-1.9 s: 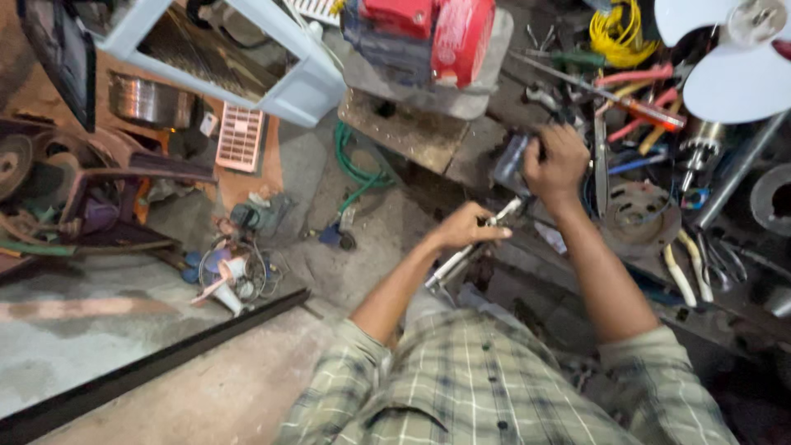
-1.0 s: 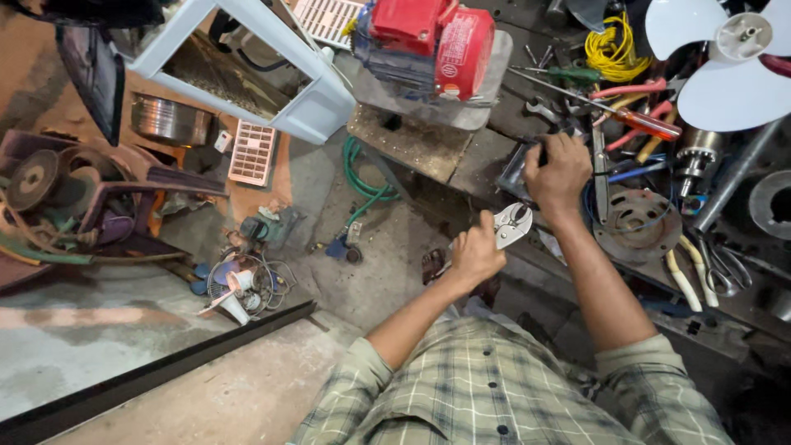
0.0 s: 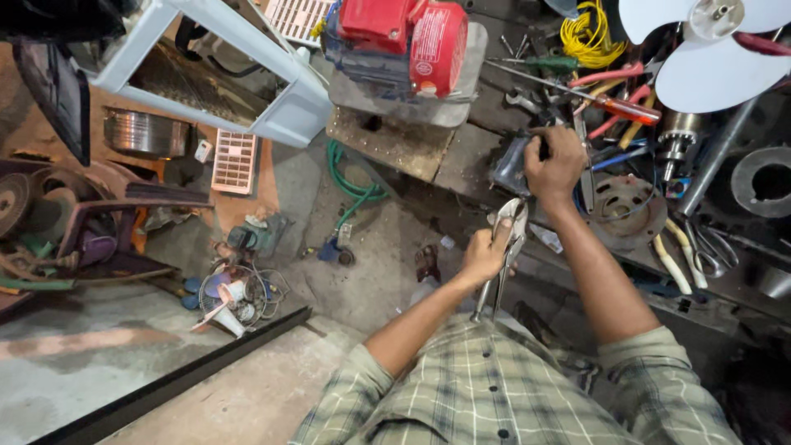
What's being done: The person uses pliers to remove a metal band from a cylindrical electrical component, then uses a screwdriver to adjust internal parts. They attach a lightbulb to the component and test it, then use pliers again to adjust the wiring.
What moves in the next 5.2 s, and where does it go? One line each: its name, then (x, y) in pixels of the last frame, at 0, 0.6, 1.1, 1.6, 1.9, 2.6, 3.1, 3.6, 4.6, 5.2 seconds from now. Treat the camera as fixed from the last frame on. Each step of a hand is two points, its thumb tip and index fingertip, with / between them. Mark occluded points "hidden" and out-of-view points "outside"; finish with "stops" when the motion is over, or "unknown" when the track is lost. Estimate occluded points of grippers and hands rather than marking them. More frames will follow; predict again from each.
silver locking pliers: (504, 247) (498, 247) (482, 246) (506, 241) (502, 244) (508, 246) (543, 252) (496, 261) (496, 264) (508, 276)
black cylindrical motor: (518, 164) (515, 162) (516, 164) (521, 161) (530, 168) (514, 168) (532, 177) (515, 181) stops
left hand: (509, 220)/(512, 250) (525, 240)/(493, 210) (505, 234)/(495, 240) (513, 223)/(523, 234) (505, 197)/(498, 174) (538, 149)/(528, 134) (559, 152)/(546, 143) (550, 168)/(545, 155) (544, 164)/(527, 155) (551, 171)/(541, 159)
right hand: (534, 139)/(534, 136) (531, 136)/(535, 134) (529, 136)/(532, 133) (538, 127)/(541, 125) (543, 235)/(566, 219) (494, 245)/(482, 251) (535, 273)/(558, 268) (477, 292)/(473, 276) (474, 285)/(472, 271) (492, 308)/(508, 286)

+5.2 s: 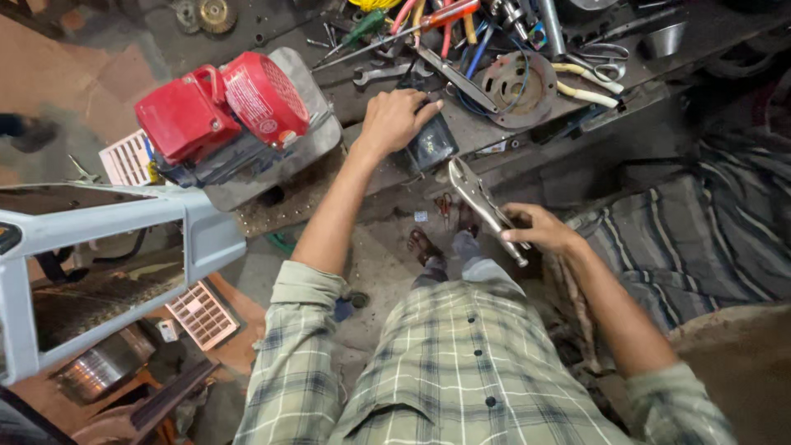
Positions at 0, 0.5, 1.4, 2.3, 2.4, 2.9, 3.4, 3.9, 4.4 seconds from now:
silver locking pliers: (484, 208) (501, 190) (469, 211) (500, 202) (507, 197) (514, 191) (464, 207) (425, 227) (448, 209)
black cylindrical motor: (428, 138) (433, 138) (432, 142) (445, 138) (446, 137) (453, 132) (449, 132) (431, 138) (437, 135)
left hand: (440, 106)/(425, 102) (436, 101)/(418, 108) (440, 107)/(422, 106) (459, 104)/(445, 97) (462, 104)/(444, 101) (471, 99)/(455, 90) (484, 205)/(441, 182) (443, 188)/(421, 207) (434, 175)/(464, 198)
right hand: (496, 242)/(492, 214) (508, 231)/(512, 207) (455, 231)/(455, 224) (519, 237)/(508, 235) (525, 236)/(517, 224) (522, 234)/(529, 225) (492, 259)/(484, 234) (409, 134)/(401, 98) (429, 121)/(417, 101)

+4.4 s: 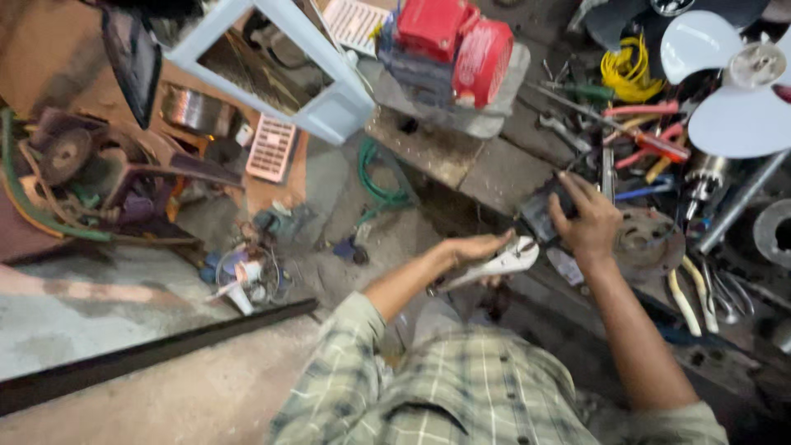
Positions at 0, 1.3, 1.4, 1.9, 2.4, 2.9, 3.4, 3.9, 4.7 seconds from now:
silver locking pliers: (494, 263) (504, 272) (501, 273) (496, 282) (490, 282) (491, 277) (504, 274) (496, 286) (505, 286)
left hand: (513, 233)/(512, 272) (534, 257)/(519, 258) (534, 251)/(516, 261) (523, 237)/(529, 255) (518, 273)/(502, 262) (519, 255)/(524, 267) (509, 287)/(506, 258) (522, 273)/(510, 280) (529, 257)/(518, 249)
right hand: (555, 195)/(564, 174) (569, 198)/(566, 175) (567, 199)/(564, 177) (561, 198)/(558, 174) (561, 198)/(557, 175) (556, 201)/(552, 176) (553, 202)/(547, 176) (554, 198)/(548, 174) (562, 197)/(553, 171)

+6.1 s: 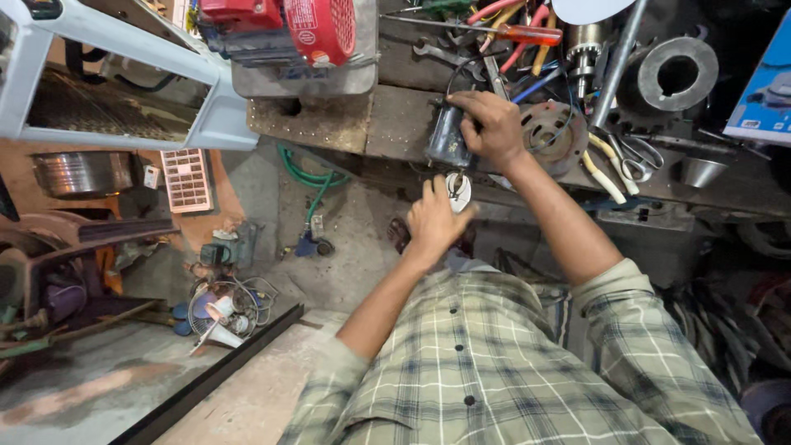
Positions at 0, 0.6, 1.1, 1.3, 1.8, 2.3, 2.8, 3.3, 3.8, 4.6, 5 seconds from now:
silver locking pliers: (452, 208) (453, 228) (431, 229) (437, 231) (431, 220) (446, 223) (430, 227) (432, 218) (442, 225) (430, 228) (426, 218)
left hand: (476, 213)/(441, 182) (458, 192)/(471, 198) (430, 175)/(457, 196) (454, 188)/(441, 185) (436, 177)/(449, 193) (473, 205)/(443, 182) (436, 174)/(450, 196) (439, 180)/(449, 197) (443, 183)/(453, 185) (426, 177)/(443, 190) (444, 186)/(442, 188)

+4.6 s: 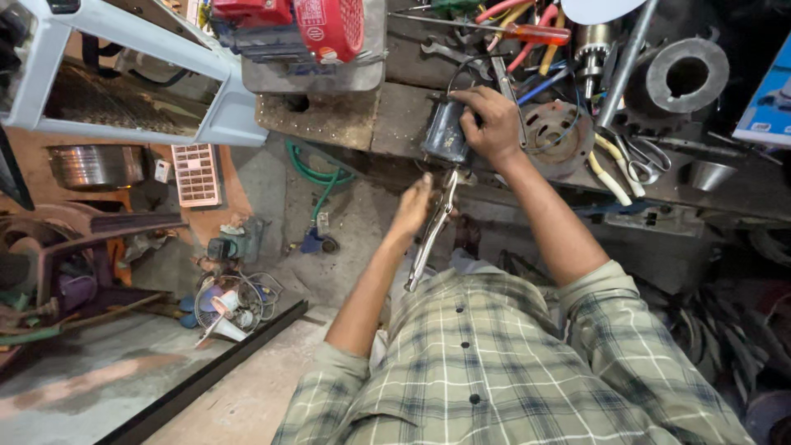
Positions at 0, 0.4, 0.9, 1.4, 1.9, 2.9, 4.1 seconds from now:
silver locking pliers: (434, 226) (430, 216) (434, 216) (445, 230) (421, 215) (510, 191) (614, 68)
left hand: (431, 175)/(447, 189) (448, 184)/(447, 187) (457, 193)/(442, 180) (444, 194)/(462, 213) (393, 183)/(397, 175) (440, 190)/(445, 196) outside
right hand: (466, 112)/(455, 95) (464, 112)/(453, 95) (465, 111)/(454, 94) (467, 112)/(455, 95) (452, 230)/(452, 210) (568, 184)/(585, 180) (605, 115)/(582, 142)

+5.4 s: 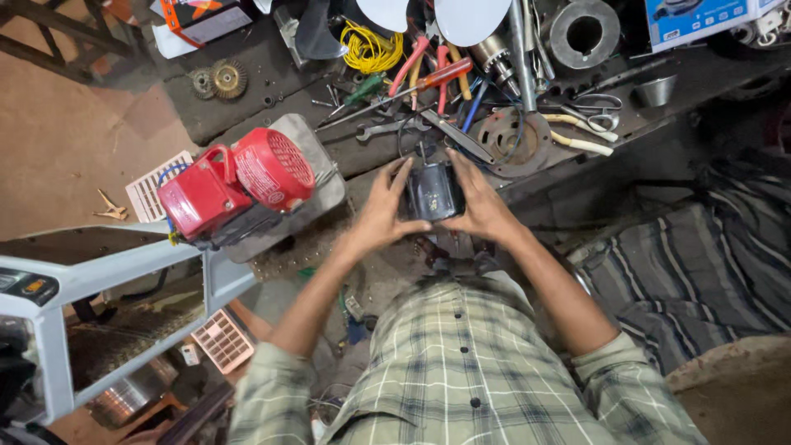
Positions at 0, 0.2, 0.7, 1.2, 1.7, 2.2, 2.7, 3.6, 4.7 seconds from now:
black cylindrical motor: (435, 190) (435, 191) (436, 189) (435, 193) (426, 172) (431, 226) (415, 242) (415, 208) (408, 208)
left hand: (434, 227)/(415, 155) (434, 227)/(407, 159) (442, 226)/(408, 160) (436, 220)/(407, 167) (443, 205)/(401, 144) (392, 216)/(401, 204) (372, 236)/(403, 224) (375, 200)/(388, 226) (364, 208)/(373, 212)
right hand: (439, 224)/(453, 149) (444, 224)/(464, 149) (443, 216)/(458, 153) (442, 222)/(457, 159) (435, 211)/(454, 151) (470, 212)/(456, 222) (463, 218)/(437, 238) (441, 234)/(444, 213) (472, 134)/(469, 129)

